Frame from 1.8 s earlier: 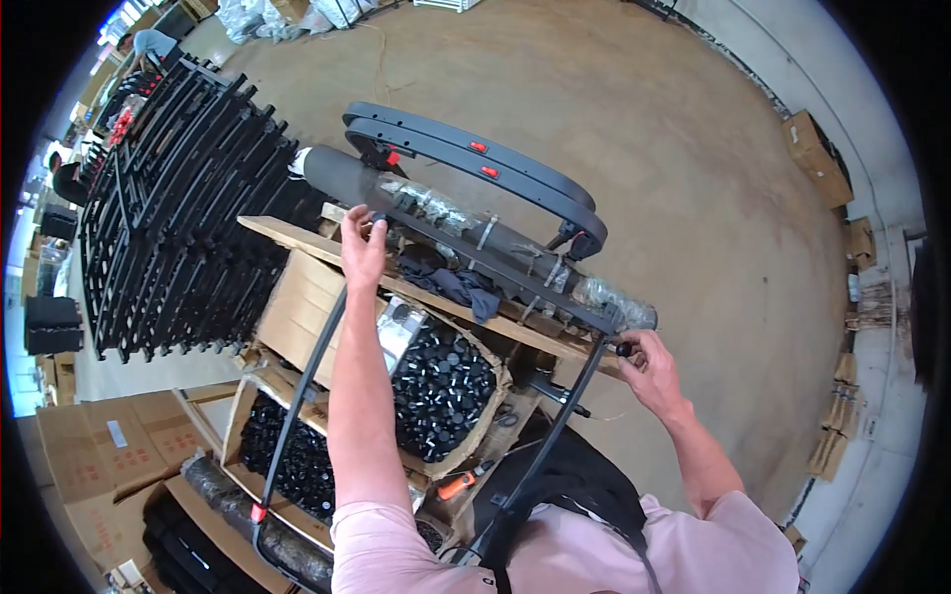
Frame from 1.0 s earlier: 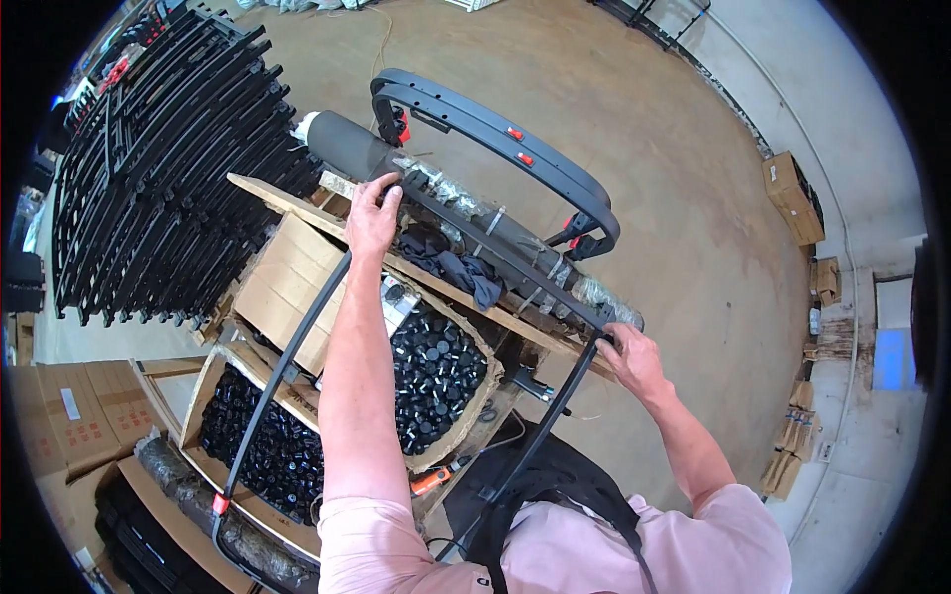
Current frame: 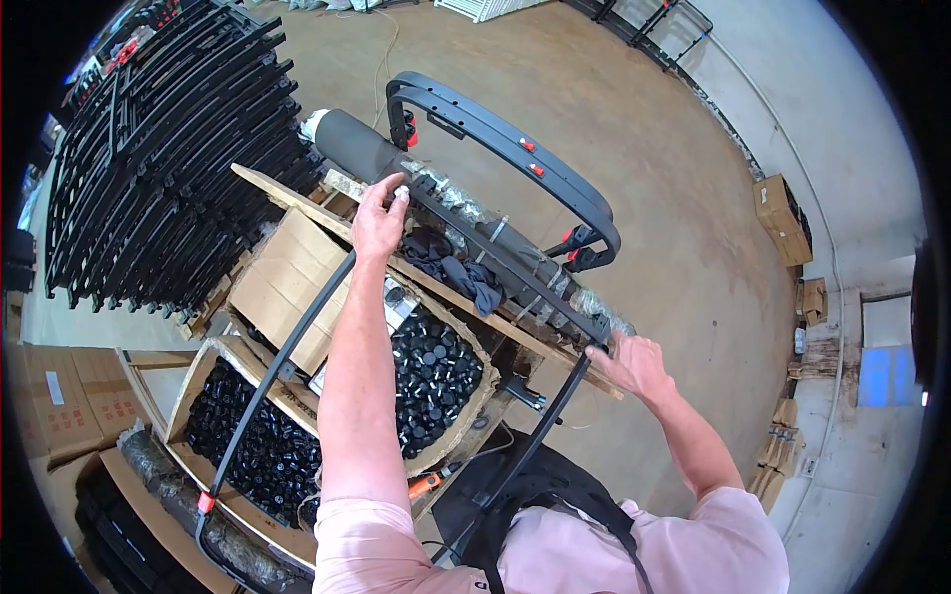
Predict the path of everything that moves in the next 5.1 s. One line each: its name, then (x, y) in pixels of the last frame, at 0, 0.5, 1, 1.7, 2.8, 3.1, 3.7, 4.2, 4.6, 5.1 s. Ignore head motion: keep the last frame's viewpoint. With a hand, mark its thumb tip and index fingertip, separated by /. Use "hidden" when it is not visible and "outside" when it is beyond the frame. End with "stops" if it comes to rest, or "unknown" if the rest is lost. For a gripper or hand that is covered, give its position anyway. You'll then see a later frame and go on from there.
left hand: (407, 195)/(402, 178) (410, 193)/(408, 181) (407, 193)/(401, 181) (406, 194)/(402, 180) (424, 196)/(384, 169) (419, 198)/(397, 189) (338, 189)/(311, 189) (364, 189)/(329, 171) (339, 191)/(315, 192) (411, 204)/(392, 197)
right hand: (599, 351)/(616, 346) (608, 371)/(621, 365) (621, 355)/(620, 353) (618, 359)/(618, 357) (594, 347)/(614, 349) (597, 344)/(613, 351) (595, 340)/(612, 353) (595, 340)/(612, 354) (590, 342)/(607, 355) (588, 344)/(606, 358)

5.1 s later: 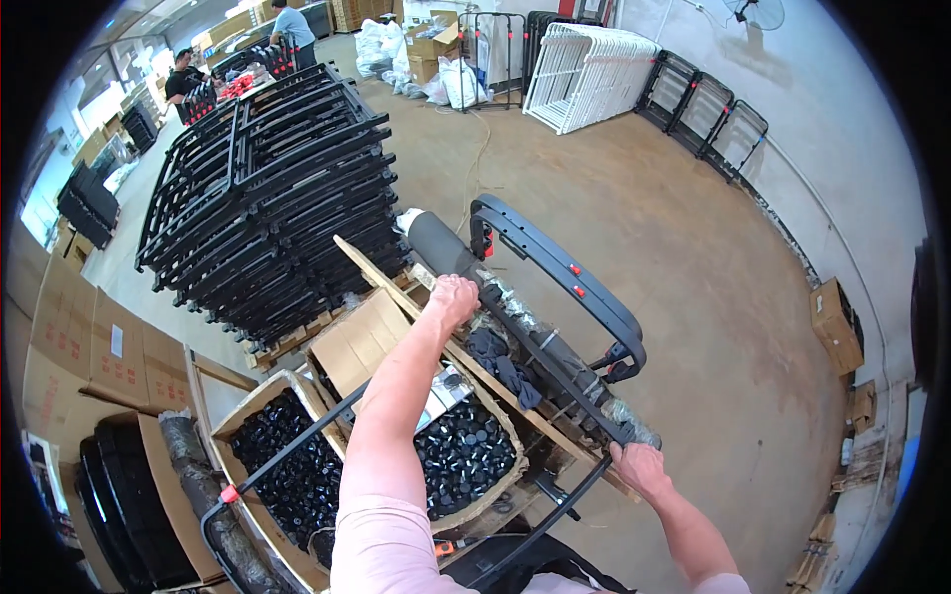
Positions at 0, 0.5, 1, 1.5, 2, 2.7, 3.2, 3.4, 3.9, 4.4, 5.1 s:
left hand: (481, 306)/(466, 297) (426, 384)/(413, 377) outside (171, 586)/(171, 592) outside outside outside outside outside outside outside
right hand: (613, 447)/(629, 462) (619, 439)/(635, 436) (623, 426)/(640, 424) (523, 548)/(549, 526) (478, 571)/(495, 548) outside (288, 563)/(294, 580) (287, 525)/(290, 543) outside outside outside

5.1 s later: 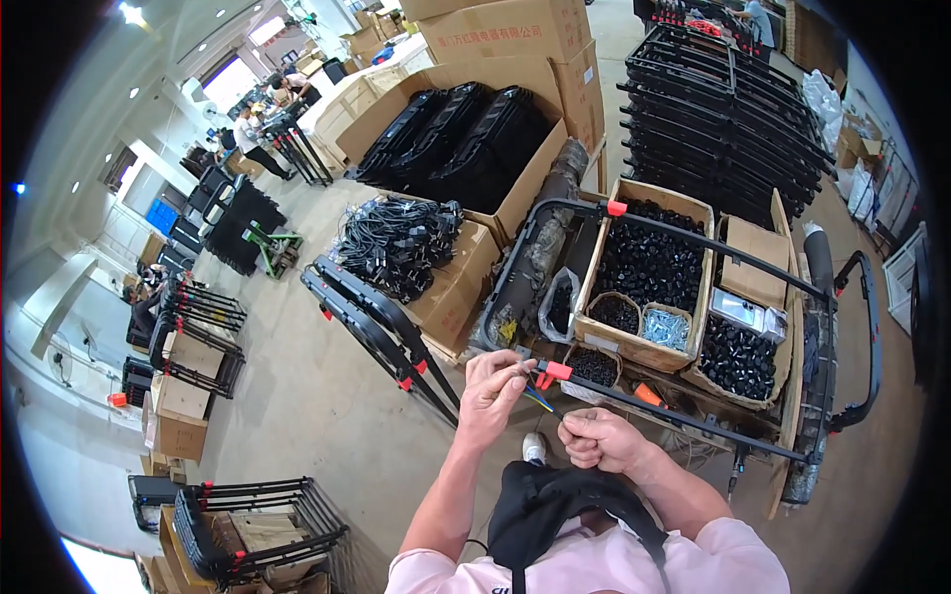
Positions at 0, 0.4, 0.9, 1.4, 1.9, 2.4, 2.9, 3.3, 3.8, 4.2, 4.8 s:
black power cord with colored wire ends: (557, 414) (521, 405) (519, 403) (510, 397) (505, 396) (506, 384) (514, 404) (509, 397) (512, 371) (518, 354) (519, 343)
left hand: (525, 380)/(525, 360) (504, 377)/(518, 380) (519, 374)/(529, 381) (518, 371)/(522, 383) (518, 372)/(522, 383) (494, 367)/(500, 371) (509, 422)/(513, 425) (498, 417)/(505, 424) (499, 391)/(503, 395) (505, 386)/(502, 389) (514, 375)/(519, 380)
right hand: (569, 417)/(572, 442) (525, 411)/(526, 427) (523, 406)/(520, 420) (512, 401)/(508, 416) (504, 400)/(499, 413) (509, 389)/(502, 401) (514, 378)/(510, 384) (522, 348)/(532, 360) (559, 302)/(551, 309) (524, 312)/(529, 324) (519, 305)/(522, 319)

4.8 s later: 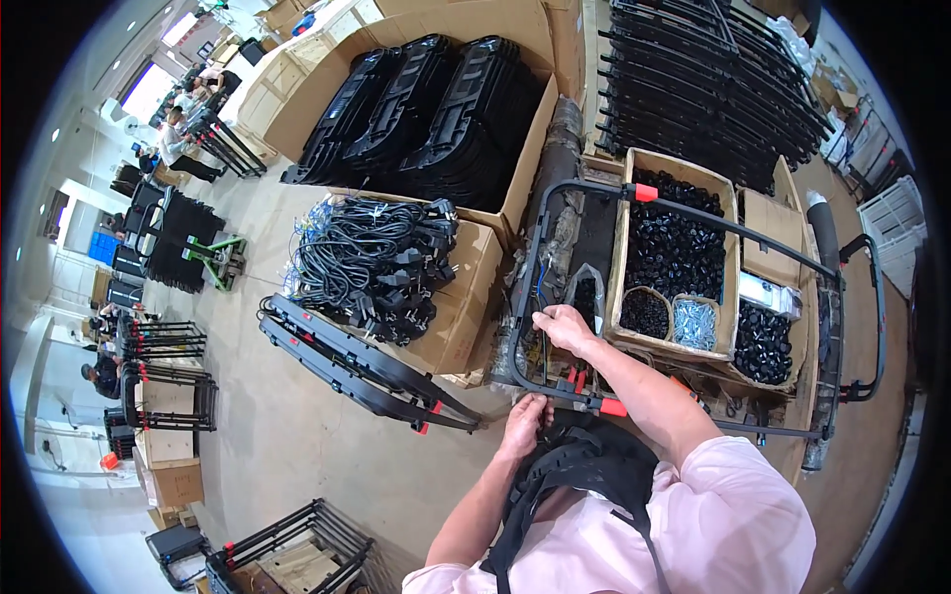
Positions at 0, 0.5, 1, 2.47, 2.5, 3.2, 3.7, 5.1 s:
black power cord with colored wire ends: (542, 361) (552, 376) (549, 378) (554, 376) (551, 379) (544, 406) (542, 405) (531, 401)
small black cord clip: hidden hidden hidden (591, 281) (586, 283) (569, 404) (546, 402) (531, 399)
right hand: (536, 317)/(540, 330) (586, 306)/(588, 306) (578, 315)/(582, 317) (595, 295)/(597, 291) (595, 296)/(597, 291) (569, 399)/(564, 400) (551, 406)/(546, 398) (537, 408)/(531, 404)

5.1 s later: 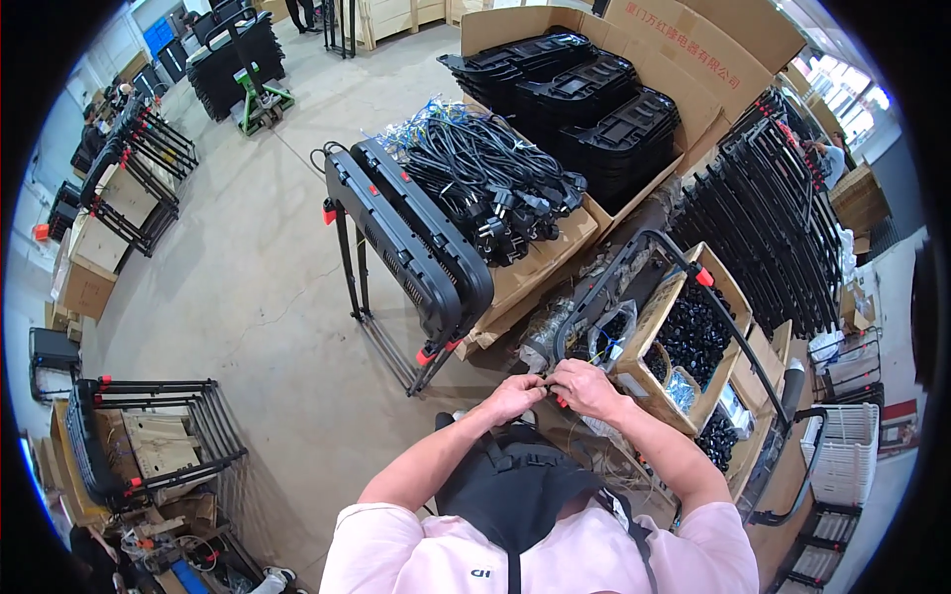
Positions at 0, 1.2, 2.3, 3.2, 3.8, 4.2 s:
black power cord with colored wire ends: (547, 383) (533, 400) (500, 386) (531, 368) (543, 365) (540, 370)
red-handled pliers: (562, 398) (562, 396) (558, 424) (549, 423) (550, 407) (554, 413)
left hand: (545, 393)/(546, 397) (534, 401)/(533, 405) (539, 394)/(539, 401) (564, 365)/(561, 364) (588, 363)/(569, 356) (590, 363)/(570, 357)
right hand: (558, 390)/(555, 384) (550, 406)/(571, 398) (544, 442)/(561, 415) (530, 441)/(567, 408) (523, 423)/(564, 396) (520, 427)/(551, 397)

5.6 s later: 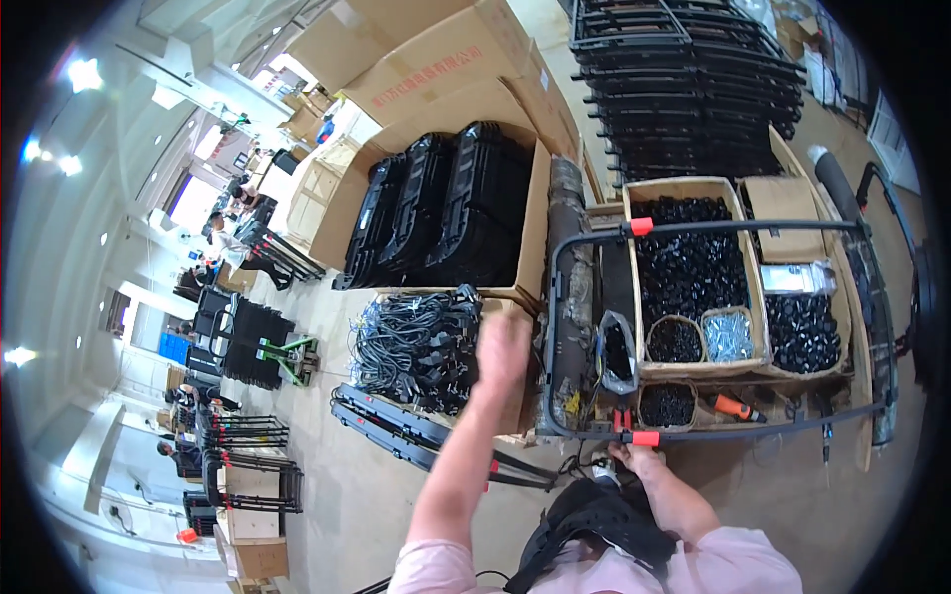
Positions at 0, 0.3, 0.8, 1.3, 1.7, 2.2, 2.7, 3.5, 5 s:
black vented plastic cover: hidden (349, 230) (357, 222) (336, 200) (547, 309) (574, 336) (571, 343) (558, 334) (558, 334)
orange electric screwdriver: (736, 408) (736, 408) (736, 408) (736, 408) (736, 408) (736, 408) (736, 408) (736, 408) (749, 428)
left hand: (520, 327)/(510, 312) (383, 266)/(369, 258) (357, 274)/(353, 269) (333, 244)/(330, 248) (516, 372)/(518, 356) (510, 409)/(525, 394) (548, 410)/(536, 392) (662, 435)/(663, 423) (653, 400)/(654, 396)
right hand: (617, 429)/(614, 432) (647, 450)/(646, 451) (715, 512)/(714, 515) (644, 412)/(648, 402) (571, 320)/(567, 322) (579, 343)/(573, 336) (576, 355)/(570, 349) (709, 451)/(705, 460) (739, 427)/(735, 422)

